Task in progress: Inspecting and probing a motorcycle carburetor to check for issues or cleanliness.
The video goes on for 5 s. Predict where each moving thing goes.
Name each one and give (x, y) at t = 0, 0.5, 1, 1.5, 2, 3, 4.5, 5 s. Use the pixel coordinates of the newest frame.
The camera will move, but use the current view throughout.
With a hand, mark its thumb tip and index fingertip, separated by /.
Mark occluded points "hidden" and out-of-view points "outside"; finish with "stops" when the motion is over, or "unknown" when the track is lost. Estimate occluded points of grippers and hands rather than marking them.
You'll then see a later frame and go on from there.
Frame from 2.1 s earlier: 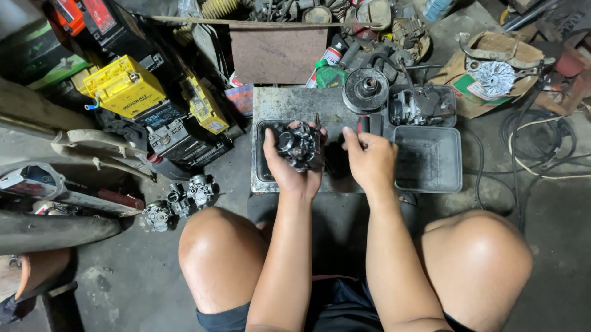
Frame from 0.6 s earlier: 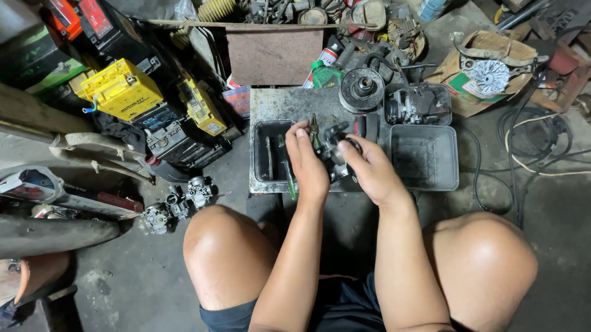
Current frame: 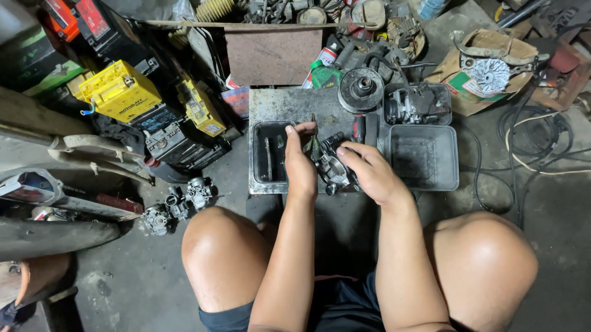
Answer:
metal motorcycle carburetor with black cap: (334, 162) (350, 166) (345, 160) (343, 162) (343, 159) (347, 155) (342, 135) (339, 136)
left hand: (288, 127)/(314, 122) (320, 131)/(322, 130) (315, 127)/(341, 128) (331, 135)/(348, 148) (332, 138)/(350, 145) (329, 147)/(347, 140) (318, 97)/(334, 93) (313, 110)/(332, 102)
right hand: (338, 149)/(335, 152) (360, 138)/(348, 125) (366, 141)/(359, 137) (351, 148)/(352, 139) (371, 126)/(362, 127) (387, 121)/(373, 122) (374, 115)/(359, 104) (364, 114)/(359, 108)

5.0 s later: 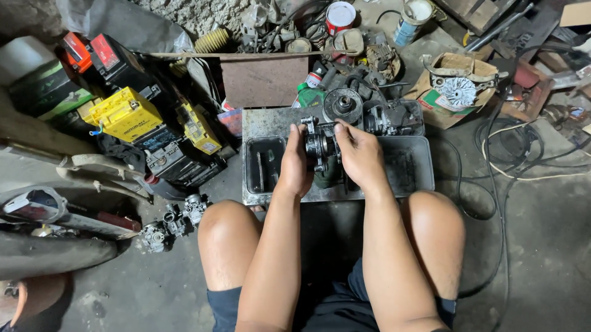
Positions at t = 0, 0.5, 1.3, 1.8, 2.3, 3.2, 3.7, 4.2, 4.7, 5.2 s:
metal motorcycle carburetor with black cap: (319, 145) (326, 140) (354, 153) (336, 154) (319, 152) (316, 166) (303, 171) (311, 167) (316, 162) (315, 153)
left hand: (294, 122)/(313, 117) (292, 122)/(314, 106) (316, 145)/(339, 121) (313, 137)/(316, 134) (306, 130)/(317, 131) (294, 136)/(339, 129) (281, 144)/(329, 142) (292, 130)/(321, 126) (300, 137)/(320, 124) (302, 130)/(312, 122)
right hand: (338, 124)/(336, 120) (347, 126)/(337, 120) (363, 133)/(341, 141) (356, 129)/(347, 138) (345, 130)/(332, 131) (361, 130)/(344, 127) (341, 142)/(330, 134) (322, 155)/(321, 139) (320, 156)/(321, 138) (324, 139)/(324, 122)

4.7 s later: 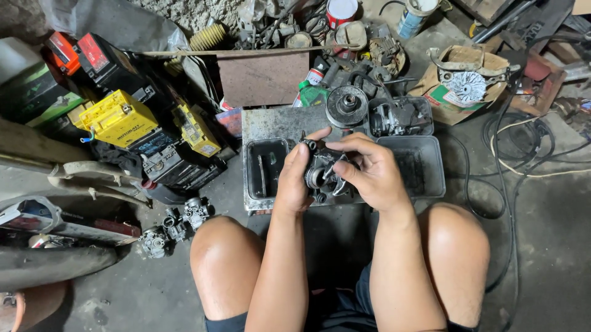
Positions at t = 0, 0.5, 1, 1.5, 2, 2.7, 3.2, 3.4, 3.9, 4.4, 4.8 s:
metal motorcycle carburetor with black cap: (323, 171) (321, 159) (325, 156) (318, 158) (304, 152) (298, 150) (291, 151) (290, 152) (290, 156) (284, 153) (287, 152)
flat dark grey file bar: hidden (361, 138) (361, 138) (361, 138) (361, 138) (361, 138) (361, 138) (361, 138) (354, 147) (332, 133) (316, 127)
left hand: (305, 144)/(327, 128) (307, 135)/(317, 125) (311, 137)/(315, 124) (287, 138)/(312, 128) (273, 140)/(290, 127) (270, 143)/(283, 129) (256, 145)/(275, 129) (256, 146)/(276, 130) (253, 147)/(277, 131) (251, 146)/(267, 133) (259, 144)/(268, 134)
right hand: (329, 165)/(329, 144) (331, 144)/(330, 126) (332, 139)/(330, 134) (361, 133)/(361, 128) (332, 156)/(330, 145) (352, 149)/(340, 144) (353, 167)/(359, 161) (353, 174)/(361, 160) (359, 173)/(362, 159) (351, 147)/(351, 137) (341, 144)/(336, 138)

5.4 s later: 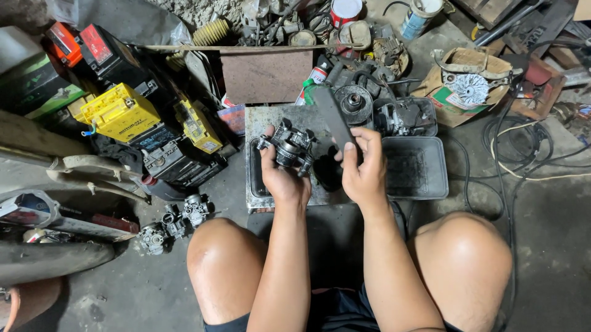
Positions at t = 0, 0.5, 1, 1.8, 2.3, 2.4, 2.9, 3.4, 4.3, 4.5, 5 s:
metal motorcycle carburetor with black cap: (290, 148) (291, 150) (295, 148) (298, 154) stops
flat dark grey file bar: (335, 123) (319, 142) (321, 144) (315, 147) stops
left hand: (269, 142)/(271, 128) (271, 134)/(272, 125) (288, 132)/(278, 121) (290, 133)/(283, 127) (299, 138)/(290, 133) (308, 139)/(294, 132) (301, 138)/(294, 133) (304, 142)/(297, 135) (298, 140)/(292, 130) (299, 140)/(292, 133) (300, 142)/(293, 128)
right hand: (349, 143)/(349, 131) (334, 155)/(326, 142) (336, 158)/(329, 145) (330, 162)/(327, 153) (334, 166)/(334, 158) (337, 164)/(337, 155) (335, 162)/(337, 159) (337, 166)/(338, 159) (331, 170)/(333, 164) stops

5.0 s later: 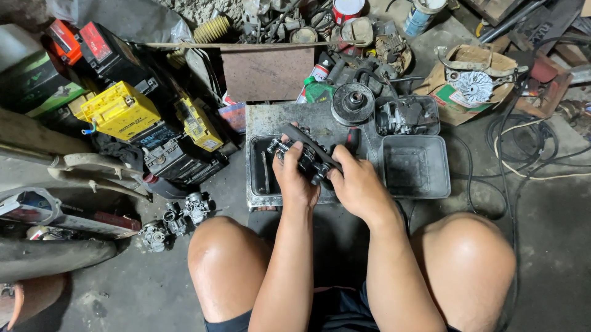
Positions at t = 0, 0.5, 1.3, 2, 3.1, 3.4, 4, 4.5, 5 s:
metal motorcycle carburetor with black cap: (302, 155) (299, 153) (297, 156) (298, 155) (305, 157) (298, 156) (290, 155) stops
left hand: (300, 141)/(293, 128) (299, 144)/(293, 126) (296, 143)/(291, 126) (297, 142)/(291, 124) (303, 143)/(296, 129) (300, 142)/(291, 125) (287, 143)/(280, 125) (282, 145)/(278, 127) (283, 145)/(278, 126)
right hand: (332, 170)/(332, 164) (333, 170)/(334, 164) (331, 170)/(332, 164) (335, 170)/(339, 169) (334, 172)/(334, 164) (333, 172)/(336, 167) (334, 173)/(340, 173) stops

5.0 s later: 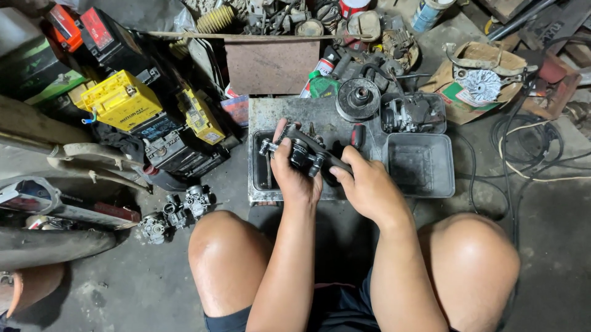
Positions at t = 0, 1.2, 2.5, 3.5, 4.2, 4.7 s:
metal motorcycle carburetor with black cap: (295, 150) (303, 152) (307, 164) (298, 158) stops
flat dark grey file bar: (319, 149) (327, 149) (355, 122) (325, 162) (320, 162) (324, 166)
left hand: (288, 140)/(283, 121) (302, 140)/(296, 119) (273, 152)/(319, 122) (275, 143)/(293, 117) (274, 144)/(289, 117) (274, 147)/(288, 118)
right hand: (336, 171)/(343, 171) (345, 170)/(351, 168) (366, 142)/(360, 149) (330, 173)/(328, 158) (325, 174)/(322, 158) (334, 177)/(328, 163)

